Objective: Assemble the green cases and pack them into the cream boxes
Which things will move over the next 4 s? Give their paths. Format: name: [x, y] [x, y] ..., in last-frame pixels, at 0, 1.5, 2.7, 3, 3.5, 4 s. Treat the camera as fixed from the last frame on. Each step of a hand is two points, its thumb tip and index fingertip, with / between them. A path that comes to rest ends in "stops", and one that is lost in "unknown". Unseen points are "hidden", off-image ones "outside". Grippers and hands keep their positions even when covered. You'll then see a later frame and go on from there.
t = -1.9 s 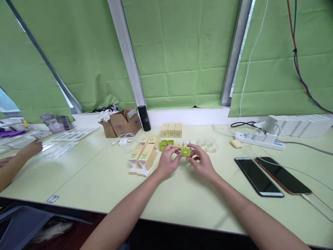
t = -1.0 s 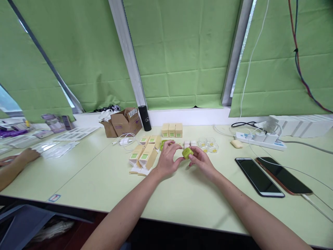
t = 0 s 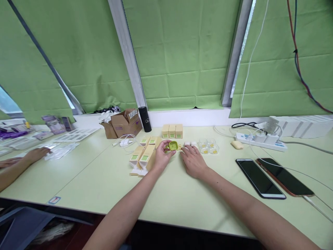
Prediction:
green plastic case: [173, 146] [178, 148] [181, 151] [181, 151] [183, 152] [185, 155]
small pale yellow loop piece: hidden [188, 159] [192, 151] [191, 154] [192, 154] [188, 155]
left hand: [175, 151]/[170, 142] [180, 154]/[176, 144] [182, 157]/[179, 147] [182, 157]/[179, 147] [184, 158]/[181, 148] [188, 162]/[187, 151]
right hand: [187, 162]/[181, 155] [188, 157]/[186, 156] [194, 150]/[195, 152] [191, 154]/[192, 152] [191, 155]/[191, 152] [193, 156]/[189, 154]

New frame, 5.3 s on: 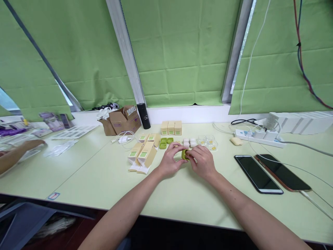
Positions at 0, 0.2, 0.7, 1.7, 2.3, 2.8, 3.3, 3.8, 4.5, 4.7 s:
left hand: [187, 161]/[187, 149] [183, 157]/[184, 146] [187, 158]/[185, 145] [183, 153]/[183, 153] [184, 153]/[184, 154] stops
right hand: [189, 154]/[187, 156] [192, 155]/[185, 151] [191, 158]/[184, 145] [191, 157]/[187, 148] stops

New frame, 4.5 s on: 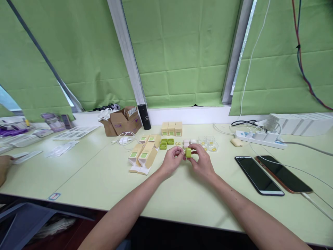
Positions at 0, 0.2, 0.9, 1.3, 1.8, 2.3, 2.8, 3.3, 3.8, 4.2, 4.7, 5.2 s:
left hand: [186, 152]/[184, 154] [186, 152]/[184, 154] [185, 152]/[183, 154] [185, 151]/[182, 153] [179, 148]/[179, 147] [185, 157]/[184, 144] [185, 157]/[185, 147] [185, 157]/[185, 147] [185, 156]/[185, 146] stops
right hand: [192, 158]/[188, 148] [192, 158]/[188, 148] [191, 157]/[188, 148] [192, 157]/[189, 148] [191, 155]/[189, 145] [191, 156]/[187, 147] [190, 157]/[183, 152] [190, 156]/[183, 151] [190, 156]/[183, 153] [190, 156]/[182, 153] [190, 156]/[184, 152] [192, 148]/[189, 152]

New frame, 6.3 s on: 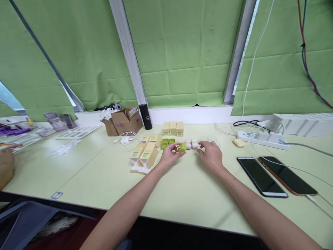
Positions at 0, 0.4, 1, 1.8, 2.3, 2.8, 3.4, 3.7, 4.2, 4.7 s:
white square insert: [195, 145] [194, 145] [197, 144] [193, 149] [191, 149] [189, 150] stops
right hand: [200, 149]/[198, 146] [199, 147]/[195, 145] [195, 142]/[194, 143] [192, 152]/[194, 147] [191, 152]/[191, 146] [188, 151]/[189, 148] [188, 151]/[188, 151] stops

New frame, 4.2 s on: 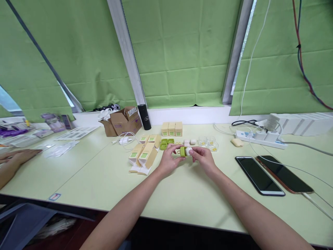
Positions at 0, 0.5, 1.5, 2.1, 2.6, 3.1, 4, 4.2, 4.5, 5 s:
right hand: [189, 150]/[188, 152] [188, 150]/[188, 152] [188, 148]/[187, 147] [187, 151]/[188, 149] [187, 156]/[183, 149] stops

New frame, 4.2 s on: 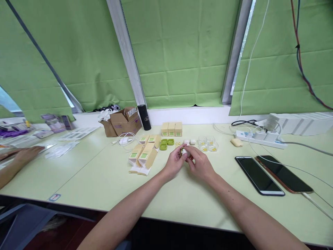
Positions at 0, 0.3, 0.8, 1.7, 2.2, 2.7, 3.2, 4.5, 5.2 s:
green plastic case: [182, 152] [182, 152] [182, 152] [184, 151] [187, 149] [187, 152] [183, 148] [173, 143] [172, 143]
small pale yellow loop piece: hidden hidden hidden hidden [188, 153] [187, 153] [184, 148] [170, 144] [169, 145]
white square insert: [185, 152] [185, 151] [185, 151] [185, 150] [187, 144] [187, 147] hidden hidden hidden
clear plastic cover with yellow sticker: [213, 147] [213, 147] [213, 147] [213, 147] [213, 147] [213, 147] [213, 147] [185, 159] [195, 148]
left hand: [188, 153]/[187, 144] [188, 153]/[187, 144] [189, 153]/[187, 144] [187, 152]/[184, 140] [181, 150]/[179, 141] [183, 155]/[189, 145] [186, 154]/[182, 144] [176, 145]/[174, 144] [175, 143]/[174, 144]
right hand: [189, 157]/[183, 148] [189, 156]/[182, 148] [189, 156]/[183, 148] [188, 155]/[186, 146] [191, 147]/[191, 146] [190, 147]/[187, 149] [191, 148]/[190, 150] [188, 164]/[186, 152] [201, 142]/[192, 145]

